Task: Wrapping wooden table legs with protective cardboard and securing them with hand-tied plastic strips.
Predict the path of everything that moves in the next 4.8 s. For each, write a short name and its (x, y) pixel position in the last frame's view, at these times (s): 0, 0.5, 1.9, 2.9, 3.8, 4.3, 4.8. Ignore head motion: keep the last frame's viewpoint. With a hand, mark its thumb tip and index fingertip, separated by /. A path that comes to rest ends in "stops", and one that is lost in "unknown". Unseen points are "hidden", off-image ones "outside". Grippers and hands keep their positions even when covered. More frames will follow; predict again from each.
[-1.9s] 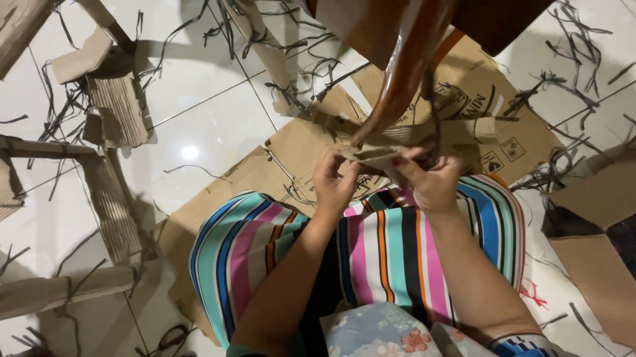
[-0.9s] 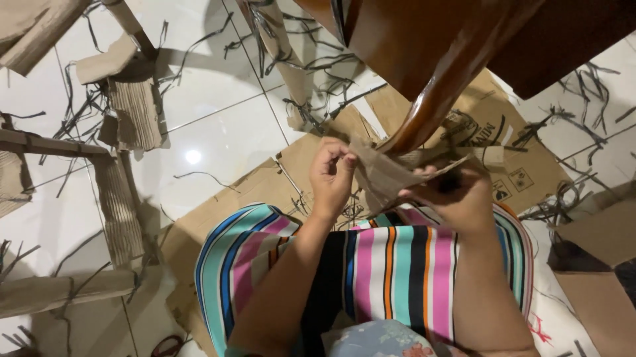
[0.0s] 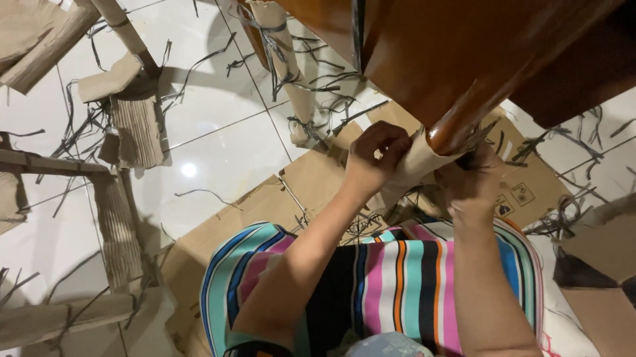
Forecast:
brown cardboard wrapping piece: (415, 167) (423, 165) (418, 162) (413, 155) (406, 156) (389, 159) (389, 159)
long dark plastic strip: (469, 157) hidden (479, 143) (474, 158) (462, 161) (411, 166) (390, 177)
left hand: (408, 140)/(406, 143) (435, 180)/(417, 144) (422, 173)/(402, 119) (418, 161)/(407, 141) (408, 163)/(405, 146) (394, 172)/(402, 165) (395, 222)/(394, 214)
right hand: (439, 151)/(450, 154) (437, 150)/(452, 142) (425, 164)/(425, 160) (466, 166)/(472, 155) (453, 169)/(465, 148) (429, 165)/(427, 165) (410, 175)/(399, 174)

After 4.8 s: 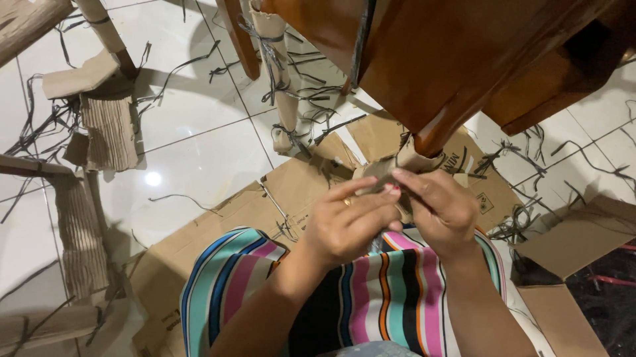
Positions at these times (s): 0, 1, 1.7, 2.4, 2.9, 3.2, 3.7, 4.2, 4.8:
long dark plastic strip: (390, 178) (434, 190) (409, 173) (420, 175) (397, 157) (402, 168) (430, 196) (406, 202) (407, 192)
left hand: (401, 220)/(396, 214) (417, 173)/(428, 175) (408, 177)/(408, 185) (403, 162)/(417, 123) (404, 178)/(411, 179) (407, 186)/(401, 182) (426, 202)/(424, 202) (405, 255)/(415, 247) (397, 211)/(392, 212)
right hand: (405, 178)/(396, 177) (423, 210)/(453, 203) (411, 185)/(417, 192) (429, 172)/(421, 173) (416, 181)/(413, 183) (419, 180)/(417, 182) (422, 178)/(416, 181) (415, 190)/(414, 185) (422, 183)/(417, 185)

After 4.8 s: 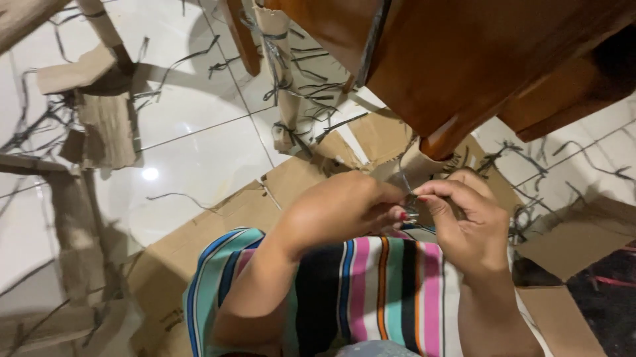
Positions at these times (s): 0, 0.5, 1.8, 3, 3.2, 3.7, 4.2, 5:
long dark plastic strip: (409, 198) (396, 173) (408, 158) (418, 173) (404, 167) (397, 167) (394, 172) (405, 177)
left hand: (399, 219)/(392, 219) (377, 158)/(378, 181) (397, 166)/(390, 153) (413, 176)/(409, 169) (404, 175)/(406, 170) (396, 174)/(393, 166) (389, 183)/(404, 151) (397, 175)/(399, 162)
right hand: (424, 190)/(419, 192) (421, 205)/(415, 213) (420, 160)/(440, 187) (415, 182)/(422, 178) (427, 172)/(426, 175) (416, 174)/(410, 174) (413, 177)/(407, 167) (420, 168)/(413, 172)

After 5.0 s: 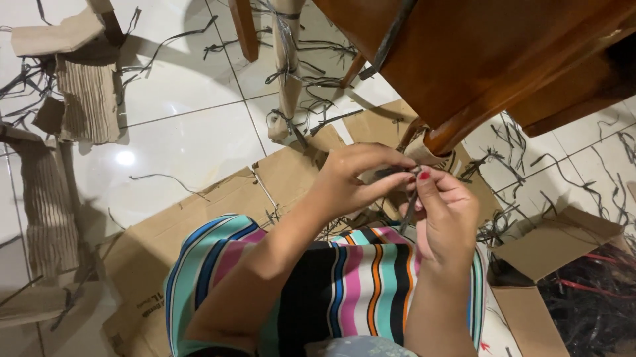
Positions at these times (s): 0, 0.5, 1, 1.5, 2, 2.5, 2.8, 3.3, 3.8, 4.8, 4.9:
long dark plastic strip: (413, 178) (408, 170) (413, 161) (415, 153) stops
thin dark plastic strip: hidden hidden hidden hidden (333, 196) (321, 200) (316, 215) hidden hidden hidden hidden
left hand: (406, 176)/(410, 164) (394, 169)/(412, 148) (385, 135)/(392, 138) (364, 178)/(352, 159) (356, 304)/(356, 302) (347, 313)/(350, 311) (354, 304)/(350, 293) (351, 305)/(349, 297) (359, 288)/(354, 292) (355, 290)/(347, 278) (353, 310)/(350, 289)
right hand: (426, 171)/(418, 174) (408, 186)/(414, 175) (441, 189)/(438, 186) (432, 204)/(437, 190) (355, 229)/(350, 226) (337, 220)/(342, 218) (326, 219)/(327, 216) (329, 224)/(329, 224) (305, 219)/(301, 213) (333, 218)/(325, 210) (349, 224)/(341, 215)

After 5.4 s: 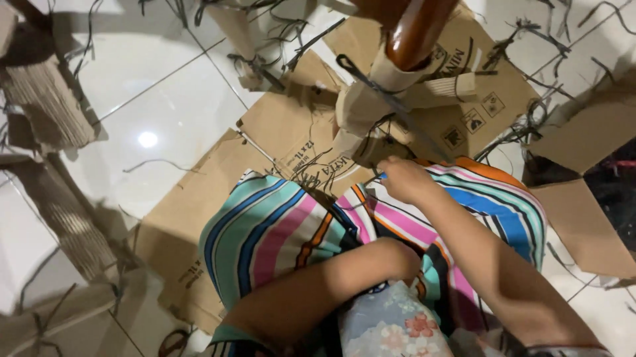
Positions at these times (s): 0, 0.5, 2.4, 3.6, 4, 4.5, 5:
thin dark plastic strip: hidden (347, 153) (342, 123) (346, 145) (322, 129) (314, 108) (342, 130)
left hand: (402, 281)/(399, 271) (377, 256)/(374, 250) (332, 113)/(339, 119) (331, 139)/(334, 143) (303, 149)/(306, 165) (284, 126)/(287, 146) (332, 184)/(333, 182)
right hand: (384, 180)/(381, 169) (354, 162)/(358, 151) (437, 118)/(432, 109) (355, 145)/(375, 138) (359, 129)/(365, 124) (338, 115)/(352, 107) (344, 113)/(355, 104)

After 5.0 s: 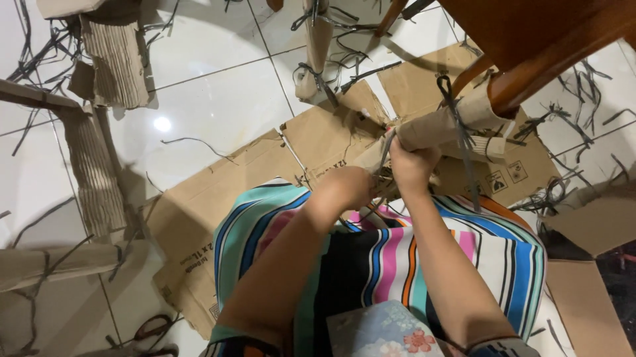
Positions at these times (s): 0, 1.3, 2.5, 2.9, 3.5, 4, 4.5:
thin dark plastic strip: (385, 151) (401, 156) (401, 154) (400, 156) (417, 164) (414, 163) (409, 164)
left hand: (362, 197)/(362, 196) (402, 150)/(399, 163) (408, 120)/(414, 123) (387, 151)/(385, 150) (409, 157)/(403, 161) (413, 160)/(406, 158) (404, 160)/(403, 156)
right hand: (391, 136)/(402, 131) (408, 176)/(406, 175) (422, 146)/(425, 136) (417, 156)/(423, 156) (423, 175)/(424, 173) (378, 189)/(381, 186) (393, 166)/(410, 157)

